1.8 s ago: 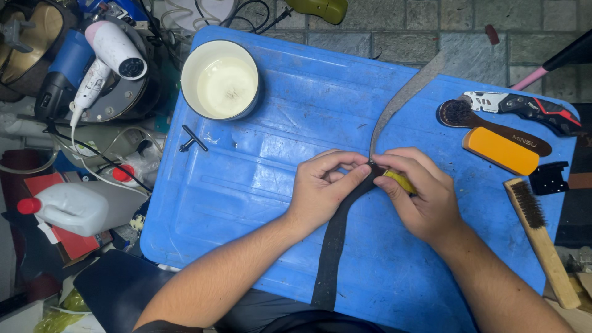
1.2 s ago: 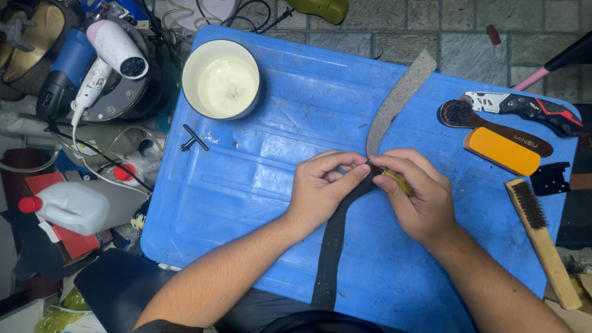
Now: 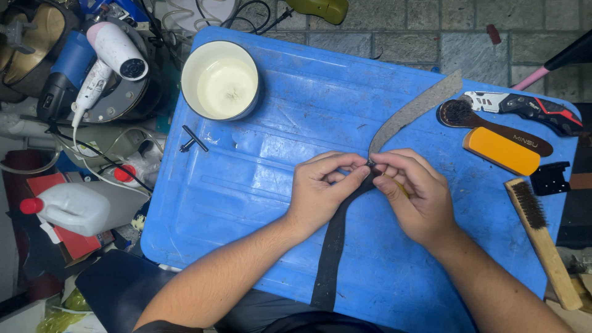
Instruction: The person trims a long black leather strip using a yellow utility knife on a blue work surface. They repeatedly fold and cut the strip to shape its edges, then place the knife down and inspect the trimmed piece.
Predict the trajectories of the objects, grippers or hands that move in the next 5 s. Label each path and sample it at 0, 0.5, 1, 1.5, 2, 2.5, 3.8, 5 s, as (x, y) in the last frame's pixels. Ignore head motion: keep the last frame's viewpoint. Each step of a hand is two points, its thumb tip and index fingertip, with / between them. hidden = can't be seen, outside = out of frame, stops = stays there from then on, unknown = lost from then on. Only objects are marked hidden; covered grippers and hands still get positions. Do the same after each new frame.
long black leather strip with grey backing: (362, 188) (360, 190) (363, 190) (366, 191) (359, 178) (371, 179) (371, 189) (373, 190)
left hand: (364, 171)/(365, 161) (363, 171)/(364, 159) (365, 171)/(366, 160) (367, 173)/(368, 161) (356, 162)/(357, 151) (364, 173)/(367, 161) (370, 177)/(375, 169) (373, 176)/(378, 169)
right hand: (378, 180)/(377, 159) (372, 178)/(376, 159) (376, 176)/(374, 159) (379, 177)/(377, 160) (384, 178)/(380, 164) (384, 178)/(390, 164) (386, 168)/(380, 170) (386, 168)/(383, 169)

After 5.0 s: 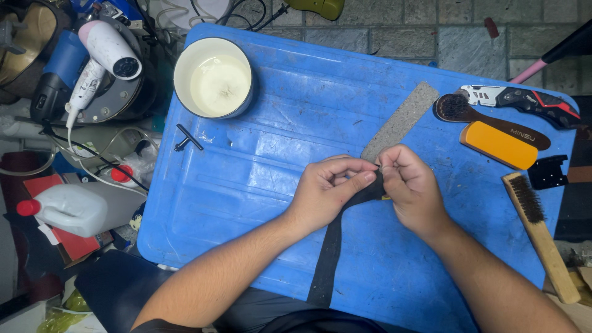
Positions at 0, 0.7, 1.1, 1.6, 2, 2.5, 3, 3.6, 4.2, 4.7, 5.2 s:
long black leather strip with grey backing: (370, 191) (370, 174) (372, 176) (369, 191) (370, 190) (370, 186) (370, 195) (367, 190) (353, 178) (357, 186) (359, 191)
yellow utility knife: (387, 197) (387, 197) (387, 197) (387, 197) (387, 197) (387, 197) (387, 197) (387, 197) (400, 195) (390, 182) (390, 179)
left hand: (370, 177)/(375, 170) (371, 178)/(374, 167) (372, 179)/(375, 169) (370, 181)/(375, 172) (367, 177)/(375, 170) (367, 179)/(370, 171) (372, 183)/(377, 174) (367, 175)/(367, 168) (352, 158)/(342, 139) (359, 167)/(350, 147) (361, 172)/(351, 153)
right hand: (383, 169)/(380, 170) (380, 174)/(384, 161) (380, 172)/(384, 164) (381, 175)/(386, 176) (390, 172)/(388, 173) (379, 174)/(382, 165) (382, 176)/(384, 175) (386, 179)/(393, 166) (393, 204)/(394, 186) (374, 185)/(377, 164) (372, 182)/(373, 158)

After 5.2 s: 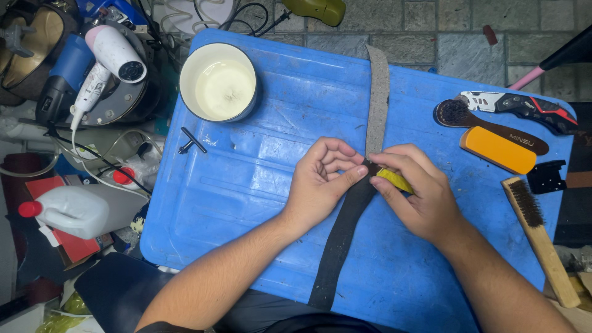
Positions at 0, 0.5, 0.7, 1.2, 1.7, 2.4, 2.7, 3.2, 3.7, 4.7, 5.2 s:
yellow utility knife: (392, 179) (388, 176) (379, 173) (391, 181) (392, 179) (380, 173) (392, 180) (389, 180) (380, 176) (384, 187) (383, 175)
left hand: (361, 171)/(352, 153) (362, 171)/(348, 154) (363, 172)/(345, 158) (361, 170)/(344, 151) (363, 173)/(345, 154) (360, 169)/(343, 152) (361, 170)/(345, 152) (364, 171)/(346, 155) (368, 172)/(352, 161) (365, 172)/(346, 164) (361, 175)/(345, 157)
right hand: (374, 181)/(374, 157) (375, 180)/(372, 160) (374, 181)/(373, 158) (374, 183)/(376, 159) (373, 182)/(374, 163) (376, 180)/(373, 157) (372, 182)/(373, 160) (372, 181)/(370, 162) (375, 180)/(376, 161) (389, 175)/(382, 158) (375, 182)/(375, 161)

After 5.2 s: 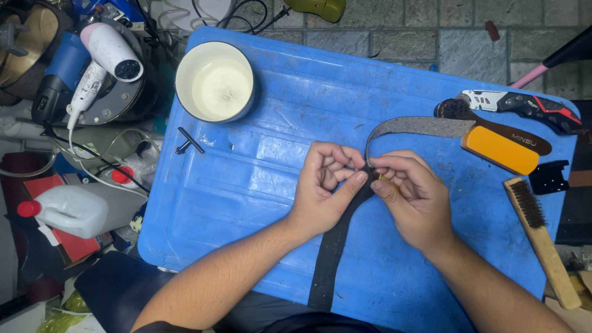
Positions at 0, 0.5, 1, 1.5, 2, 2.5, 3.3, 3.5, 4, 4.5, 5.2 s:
yellow utility knife: (383, 178) (393, 179) (414, 166) (427, 166) stops
left hand: (360, 177)/(345, 159) (361, 173)/(349, 154) (357, 163)/(359, 140) (363, 171)/(362, 156) (361, 170)/(358, 163) (351, 168)/(352, 168) (357, 177)/(352, 158) (353, 176)/(339, 161) (350, 182)/(339, 163) (353, 178)/(350, 168) (347, 184)/(338, 177)
right hand: (375, 185)/(375, 163) (374, 177)/(376, 160) (395, 167)/(403, 151) (367, 185)/(359, 170) (367, 182)/(358, 178) (362, 186)/(360, 188) (364, 183)/(360, 180) (363, 186)/(359, 180) (368, 189)/(364, 192) (365, 185)/(362, 187) (359, 192)/(364, 193)

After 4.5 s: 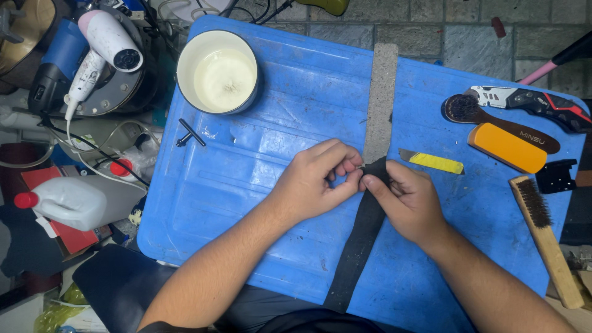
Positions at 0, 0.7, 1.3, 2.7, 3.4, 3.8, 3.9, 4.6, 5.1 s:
left hand: (358, 174)/(355, 164) (351, 180)/(342, 173) (347, 191)/(341, 185) (354, 168)/(358, 173) (365, 176)/(368, 168) (362, 171)/(362, 171) (361, 170)/(362, 170) (360, 178)/(364, 165) (358, 187)/(351, 181)
right hand: (369, 181)/(366, 183) (362, 189)/(368, 189) (362, 198)/(365, 196) (367, 194)/(356, 189) (369, 189)/(360, 190) (366, 193)/(363, 199) (366, 194)/(364, 200) (368, 188)/(360, 190) (362, 199)/(361, 205)

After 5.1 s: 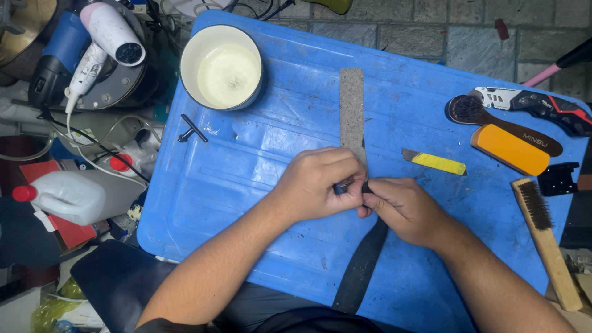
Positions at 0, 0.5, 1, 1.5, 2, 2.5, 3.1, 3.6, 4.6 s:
left hand: (361, 186)/(354, 180) (362, 178)/(364, 175) (362, 167)/(362, 169) (362, 163)/(362, 167) (359, 155)/(359, 157) (356, 150)/(356, 151) (378, 181)/(382, 154) (372, 183)/(389, 155) (370, 161)/(381, 172)
right hand: (364, 199)/(363, 204) (367, 195)/(362, 200) (364, 194)/(362, 198) (364, 193)/(353, 188) (366, 193)/(355, 192) (368, 192)/(356, 195) (370, 189)/(353, 183) (369, 191)/(354, 187) (365, 189)/(349, 192)

